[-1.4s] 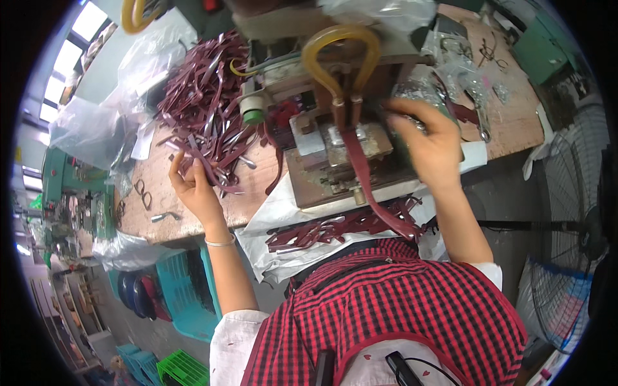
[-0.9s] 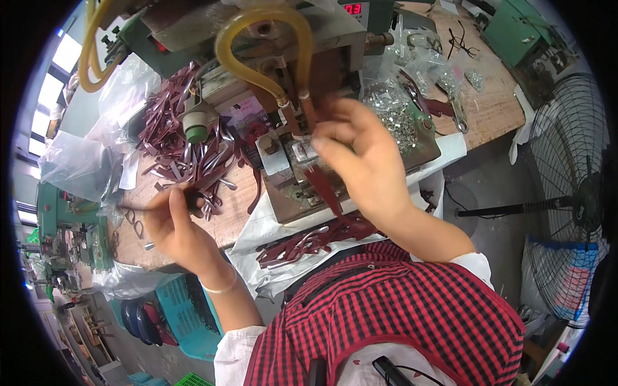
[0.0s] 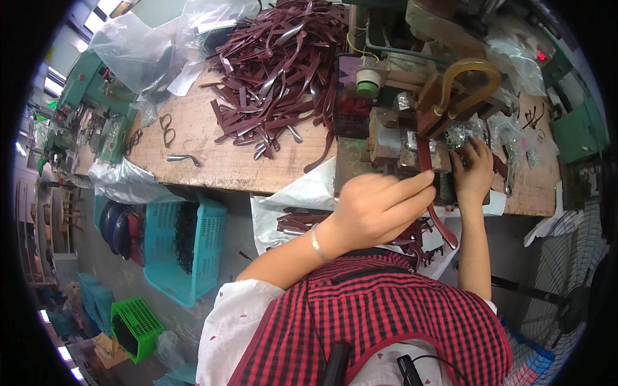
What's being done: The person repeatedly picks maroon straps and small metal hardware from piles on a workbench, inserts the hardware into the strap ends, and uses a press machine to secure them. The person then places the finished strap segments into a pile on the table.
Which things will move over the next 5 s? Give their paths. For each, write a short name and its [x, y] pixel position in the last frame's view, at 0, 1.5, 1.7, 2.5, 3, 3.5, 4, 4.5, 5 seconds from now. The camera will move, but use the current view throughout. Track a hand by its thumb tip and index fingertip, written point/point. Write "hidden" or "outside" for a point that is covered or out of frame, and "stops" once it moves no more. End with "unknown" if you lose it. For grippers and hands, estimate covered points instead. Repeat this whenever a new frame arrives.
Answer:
maroon strap: [430, 198] [412, 190] [417, 191] hidden hidden hidden hidden hidden hidden
maroon strap: hidden [285, 120] [272, 122] [432, 194] [430, 196] [430, 196] [430, 196] [430, 196] hidden
maroon strap: hidden hidden hidden hidden hidden hidden [288, 113] [394, 176] [422, 191]
left hand: [416, 198]/[419, 191] [290, 118]/[294, 120] [280, 108]/[294, 106] [438, 194]/[434, 187] [312, 112]/[309, 105] [270, 105]/[270, 94] [286, 107]/[288, 115] [389, 175]/[387, 168] [426, 197]/[429, 194]
right hand: [459, 153]/[465, 148] [428, 135]/[438, 118] [427, 134]/[439, 111] [457, 155]/[463, 149] [486, 160]/[486, 152] [469, 155]/[470, 149] [437, 139]/[441, 128] [433, 149]/[442, 120] [455, 161]/[459, 154]

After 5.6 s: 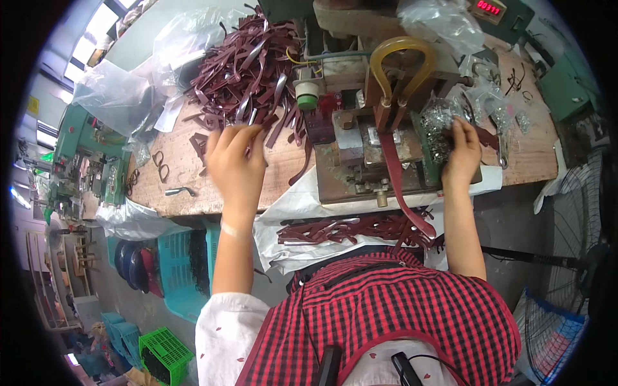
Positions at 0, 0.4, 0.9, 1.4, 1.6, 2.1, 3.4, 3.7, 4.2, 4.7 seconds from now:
maroon strap: hidden hidden [221, 135] [289, 148] [391, 191] [398, 187] [395, 188] [395, 188] hidden hidden
maroon strap: hidden hidden hidden hidden hidden hidden [261, 132] [262, 145] [333, 147] [397, 188]
left hand: [258, 136]/[259, 131] [271, 129]/[264, 129] [228, 142]/[222, 143] [271, 157]/[274, 149] [384, 186]/[386, 181] [400, 183]/[404, 178] [247, 133]/[250, 127] [252, 139]/[265, 147] [311, 152]/[308, 133] [402, 175]/[407, 171]
right hand: [456, 124]/[454, 117] [457, 146]/[456, 140] [412, 133]/[412, 121] [387, 131]/[394, 102] [410, 140]/[416, 103] [450, 163]/[458, 152] [455, 160]/[456, 150] [392, 127]/[401, 109] [436, 135]/[442, 106] [444, 137]/[447, 135]

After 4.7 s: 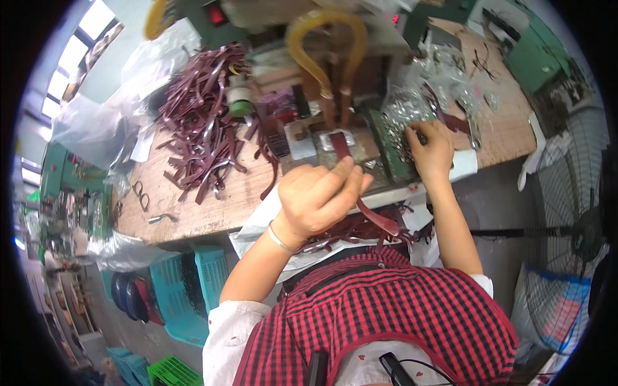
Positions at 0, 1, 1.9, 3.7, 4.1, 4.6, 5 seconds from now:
maroon strap: hidden hidden [220, 168] [356, 192] [356, 192] [353, 185] hidden
maroon strap: hidden hidden hidden hidden [208, 140] [219, 158] [349, 192]
left hand: [364, 176]/[365, 172] [180, 377]/[178, 377] [219, 166]/[223, 173] [174, 154]/[172, 143] [206, 158]/[206, 145] [210, 144]/[213, 122] [350, 185]/[346, 178]
right hand: [409, 130]/[412, 127] [406, 129]/[406, 123] [347, 130]/[352, 110] [415, 126]/[416, 123] [423, 148]/[423, 138] [343, 128]/[349, 98] [377, 139]/[374, 104]

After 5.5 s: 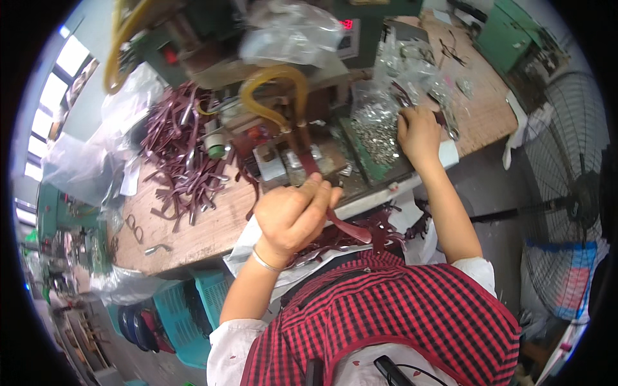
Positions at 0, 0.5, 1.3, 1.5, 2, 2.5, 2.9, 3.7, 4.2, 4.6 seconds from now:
maroon strap: hidden hidden [173, 192] [177, 186] [281, 224] [192, 167] [201, 143] [318, 202] [316, 209] [324, 200]
left hand: [328, 190]/[328, 187] [135, 212]/[134, 204] [180, 194]/[176, 193] [185, 181]/[191, 184] [285, 218]/[274, 212] [197, 152]/[195, 148] [182, 148]/[184, 141] [319, 198]/[313, 196] [301, 197]/[295, 189] [178, 207]/[175, 204]
right hand: [402, 119]/[404, 116] [396, 118]/[399, 120] [370, 150]/[367, 139] [318, 145]/[317, 124] [314, 159]/[315, 117] [379, 131]/[384, 127] [361, 124]/[358, 119] [340, 137]/[337, 101] [365, 143]/[364, 133] [387, 144]/[390, 136]

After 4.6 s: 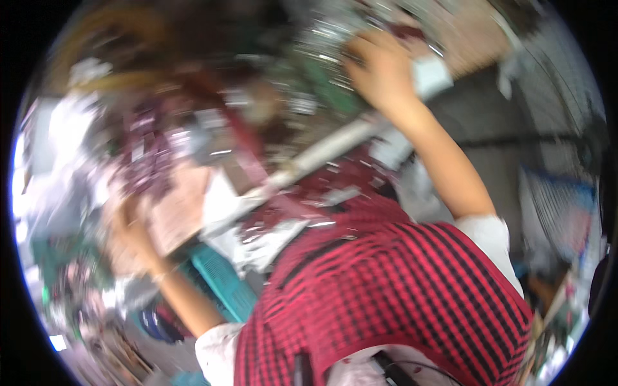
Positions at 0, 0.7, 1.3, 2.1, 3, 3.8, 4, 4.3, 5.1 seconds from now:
maroon strap: hidden hidden [137, 180] [67, 271] [257, 160] stops
left hand: [133, 204]/[130, 202] [148, 160]/[144, 163] [138, 179]/[145, 186] [51, 240]/[56, 215] [286, 154]/[274, 152] [131, 169]/[125, 157] [156, 169]/[152, 159] [127, 202]/[128, 201] [114, 208]/[121, 196]
right hand: [349, 60]/[351, 49] [361, 53]/[362, 46] [237, 82]/[241, 42] [211, 102]/[225, 38] [366, 76]/[369, 59] [342, 41]/[340, 36] [330, 41]/[327, 35] [399, 67]/[397, 57] [245, 78]/[246, 46]

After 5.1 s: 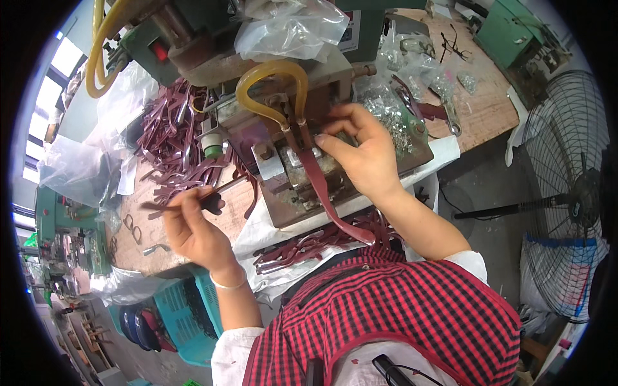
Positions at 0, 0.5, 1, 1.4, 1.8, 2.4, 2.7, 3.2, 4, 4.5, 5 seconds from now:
maroon strap: [193, 200] [194, 205] [322, 201] [332, 200] [326, 200] [326, 200] [326, 200] [326, 200] hidden hidden hidden
maroon strap: hidden hidden hidden hidden hidden hidden [215, 173] [206, 175] [329, 198] stops
left hand: [185, 199]/[194, 193] [179, 207]/[189, 197] [332, 200]/[332, 196] [340, 207]/[335, 201] [211, 171]/[211, 160] [158, 183]/[155, 182] [210, 182]/[212, 182] [207, 189]/[205, 172] [340, 201]/[338, 190] [226, 150]/[190, 134] [178, 192]/[176, 185]
right hand: [320, 140]/[324, 116] [307, 143]/[312, 115] [377, 134]/[380, 120] [372, 125]/[376, 120] [374, 121]/[376, 117] [390, 126]/[390, 120] [401, 146]/[399, 137] [308, 141]/[310, 115] [385, 127]/[387, 119] [383, 123]/[384, 119] [370, 124]/[369, 118]

